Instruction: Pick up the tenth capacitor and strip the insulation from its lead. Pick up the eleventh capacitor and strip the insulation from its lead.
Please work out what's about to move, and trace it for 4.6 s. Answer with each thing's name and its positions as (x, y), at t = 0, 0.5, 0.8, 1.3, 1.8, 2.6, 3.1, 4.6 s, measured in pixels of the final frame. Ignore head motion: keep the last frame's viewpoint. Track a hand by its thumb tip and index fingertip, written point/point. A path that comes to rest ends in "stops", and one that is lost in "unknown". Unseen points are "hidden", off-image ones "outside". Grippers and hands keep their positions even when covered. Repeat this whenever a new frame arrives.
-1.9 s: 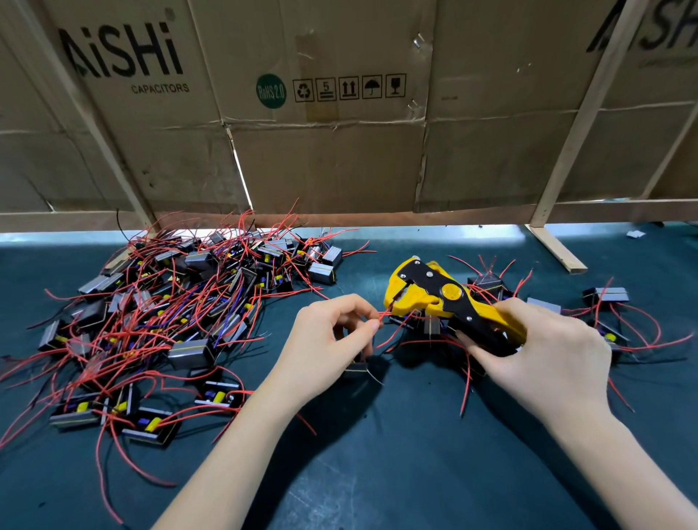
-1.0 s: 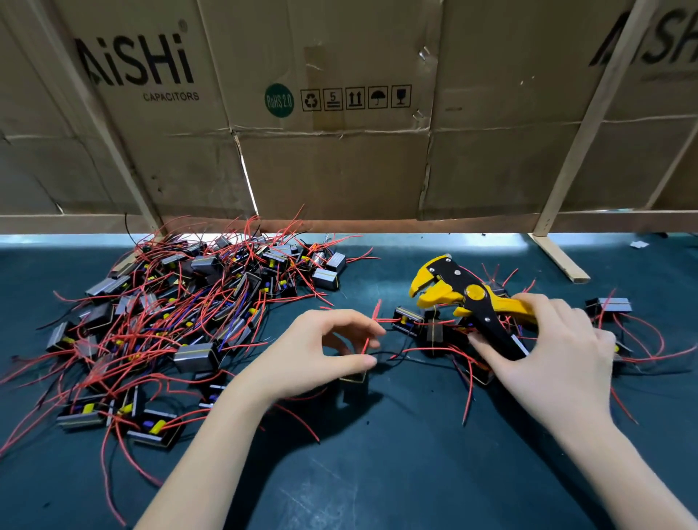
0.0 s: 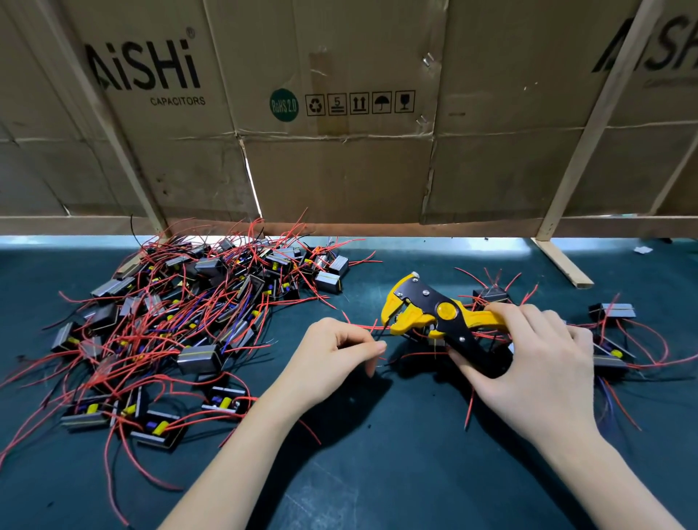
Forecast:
yellow and black wire stripper: (446, 313) (444, 314) (448, 313) (485, 292) (488, 289) (482, 292) (482, 293) (455, 306)
black capacitor with red leads: (351, 356) (351, 357) (349, 353) (367, 353) (435, 377) stops
black capacitor with red leads: (197, 360) (197, 360) (197, 360) (197, 360) (197, 360) (201, 312) (204, 278) (352, 331)
left hand: (386, 343)/(371, 377) (384, 343)/(365, 375) (388, 347)/(379, 365) (394, 365)/(385, 324) (314, 327)/(316, 311) (247, 334)/(256, 334) (215, 245)/(220, 242) (383, 327)/(382, 335)
right hand: (458, 350)/(493, 316) (459, 346)/(488, 331) (461, 346)/(493, 329) (486, 332)/(523, 303) (484, 327)/(525, 302) (484, 333)/(521, 305) (483, 333)/(520, 306) (464, 340)/(499, 314)

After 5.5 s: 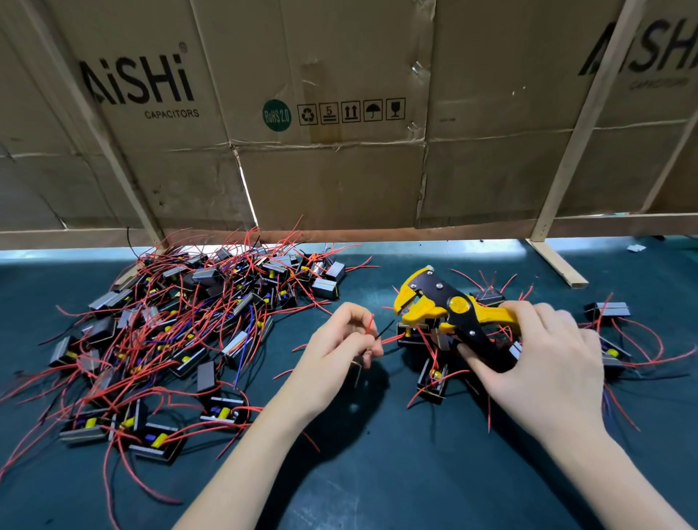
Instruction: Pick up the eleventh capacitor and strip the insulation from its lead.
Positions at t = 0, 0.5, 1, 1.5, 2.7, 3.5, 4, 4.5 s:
yellow and black wire stripper: (459, 306) (449, 313) (440, 319) (446, 316) (474, 292) (465, 286) (517, 277) (546, 275)
black capacitor with red leads: (358, 358) hidden hidden hidden (452, 319) stops
black capacitor with red and blue leads: (236, 344) (236, 344) (236, 344) (236, 344) (236, 344) (231, 300) (228, 275) (176, 261)
left hand: (375, 338)/(374, 340) (388, 343)/(393, 368) (384, 347)/(388, 371) (386, 348)/(389, 371) (322, 303)/(336, 279) (258, 310)/(245, 301) (228, 278)/(214, 267) (165, 284)/(164, 250)
right hand: (469, 346)/(507, 321) (462, 347)/(498, 318) (455, 350)/(488, 321) (468, 348)/(493, 340) (458, 333)/(489, 306) (445, 311)/(442, 311) (478, 313)/(475, 304) (516, 312)/(500, 309)

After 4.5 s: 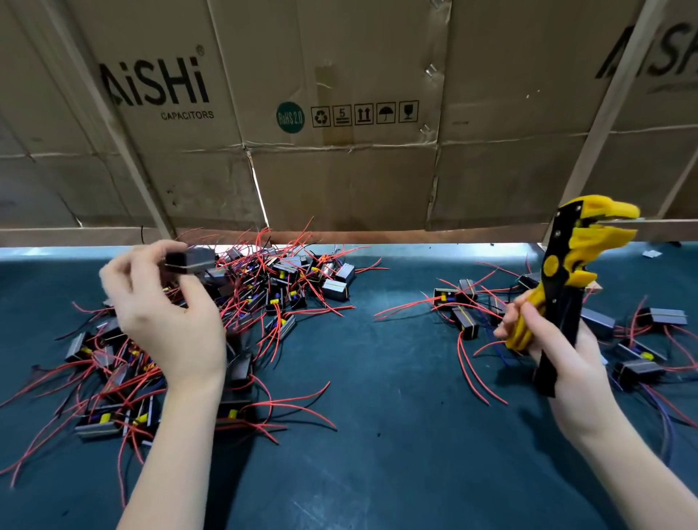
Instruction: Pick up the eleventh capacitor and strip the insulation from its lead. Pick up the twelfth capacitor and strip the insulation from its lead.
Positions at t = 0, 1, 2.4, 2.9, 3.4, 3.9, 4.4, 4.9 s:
yellow and black wire stripper: (562, 280) (534, 285) (484, 302) (481, 302) (450, 318) (463, 314) (445, 323) (451, 321)
black capacitor with red and blue leads: (191, 260) (371, 361) (338, 390) (338, 397) hidden hidden hidden hidden
left hand: (180, 283)/(179, 249) (364, 349)/(357, 347) (364, 329)/(362, 325) (370, 326)/(371, 336) (382, 336)/(381, 347) stops
right hand: (531, 317)/(513, 313) (509, 329)/(491, 321) (469, 351)/(494, 320) (479, 349)/(509, 320) (458, 362)/(488, 327) (470, 356)/(499, 331) (457, 366)/(486, 338) (463, 364)/(492, 344)

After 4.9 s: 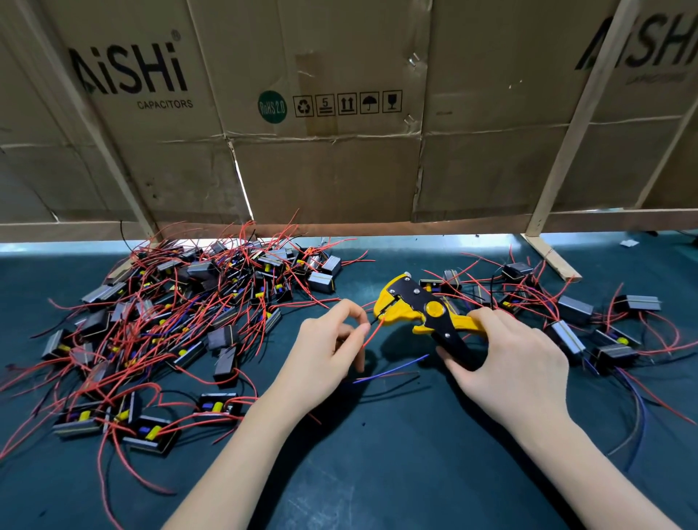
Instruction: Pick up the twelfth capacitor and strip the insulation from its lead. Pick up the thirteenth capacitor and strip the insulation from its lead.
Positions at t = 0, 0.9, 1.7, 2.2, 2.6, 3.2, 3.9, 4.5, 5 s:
yellow and black wire stripper: (435, 310) (433, 310) (447, 300) (503, 272) (533, 258) (505, 270) (484, 280) stops
black capacitor with red and blue leads: hidden hidden hidden (376, 344) (418, 313) stops
black capacitor with red leads: hidden hidden hidden hidden hidden hidden (359, 335) (366, 369) (355, 375)
left hand: (365, 329)/(364, 333) (362, 325)/(359, 344) (376, 340)/(370, 325) (398, 355)/(384, 330) (408, 367)/(420, 322) (266, 324)/(251, 311) (352, 347)/(356, 321) (390, 370)/(396, 362) (361, 339)/(366, 337)
right hand: (447, 353)/(475, 333) (443, 350)/(475, 321) (452, 339)/(487, 311) (483, 311)/(519, 294) (500, 295)/(540, 274) (480, 310)/(517, 285) (467, 323)/(502, 292) (466, 325)/(500, 293) (464, 326)/(498, 295)

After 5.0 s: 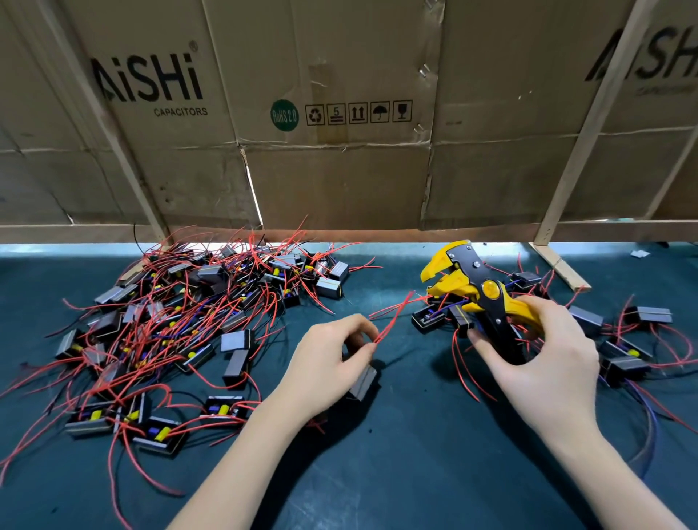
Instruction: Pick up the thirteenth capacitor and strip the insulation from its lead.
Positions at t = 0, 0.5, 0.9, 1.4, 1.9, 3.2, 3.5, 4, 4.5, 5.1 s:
yellow and black wire stripper: (490, 291) (487, 294) (480, 297) (476, 299) (476, 301) (470, 305) (454, 320) (445, 323) (453, 315) (452, 317)
black capacitor with red leads: (362, 381) (332, 401) (327, 391) (321, 379) (316, 367) (370, 375) (359, 371) (360, 377) (364, 380) (364, 387)
left hand: (368, 345)/(374, 343) (362, 326)/(363, 333) (362, 324)/(362, 329) (369, 322)/(368, 336) (342, 386)/(336, 341) (381, 341)/(381, 343) (377, 328)/(375, 334) (377, 337)/(376, 343) (382, 337)/(382, 351) (383, 336)/(385, 358)
right hand: (473, 335)/(507, 305) (471, 337)/(503, 306) (469, 340)/(500, 310) (468, 344)/(498, 314) (468, 344)/(498, 315) (469, 348)/(506, 317) (461, 361)/(495, 336) (454, 369)/(484, 343) (458, 357)/(494, 333) (458, 359)/(493, 330)

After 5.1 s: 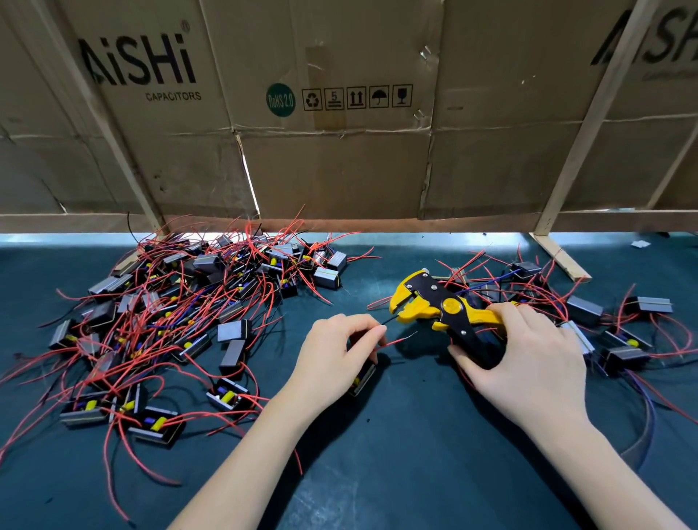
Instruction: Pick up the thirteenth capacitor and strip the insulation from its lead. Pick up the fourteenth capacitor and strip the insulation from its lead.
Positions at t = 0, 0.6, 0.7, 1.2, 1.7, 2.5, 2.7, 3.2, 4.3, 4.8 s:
yellow and black wire stripper: (452, 307) (449, 309) (451, 307) (477, 288) (484, 285) (479, 288) stops
black capacitor with red leads: (362, 377) (360, 378) (360, 378) (382, 370) (483, 387) stops
black capacitor with red leads: (232, 331) (232, 331) (232, 331) (232, 331) (220, 311) (197, 272) (174, 269) (167, 259) (376, 362) (364, 355)
left hand: (381, 325)/(384, 348) (379, 329)/(381, 350) (379, 329)/(382, 350) (405, 371)/(392, 342) (261, 300)/(239, 310) (210, 266)/(181, 249) (190, 244)/(168, 244) (170, 275)/(159, 224) (368, 331)/(338, 341) (355, 359)/(384, 343)
right hand: (456, 349)/(492, 320) (458, 351)/(486, 337) (459, 348)/(490, 341) (475, 327)/(514, 301) (473, 327)/(513, 298) (471, 331)/(505, 303) stops

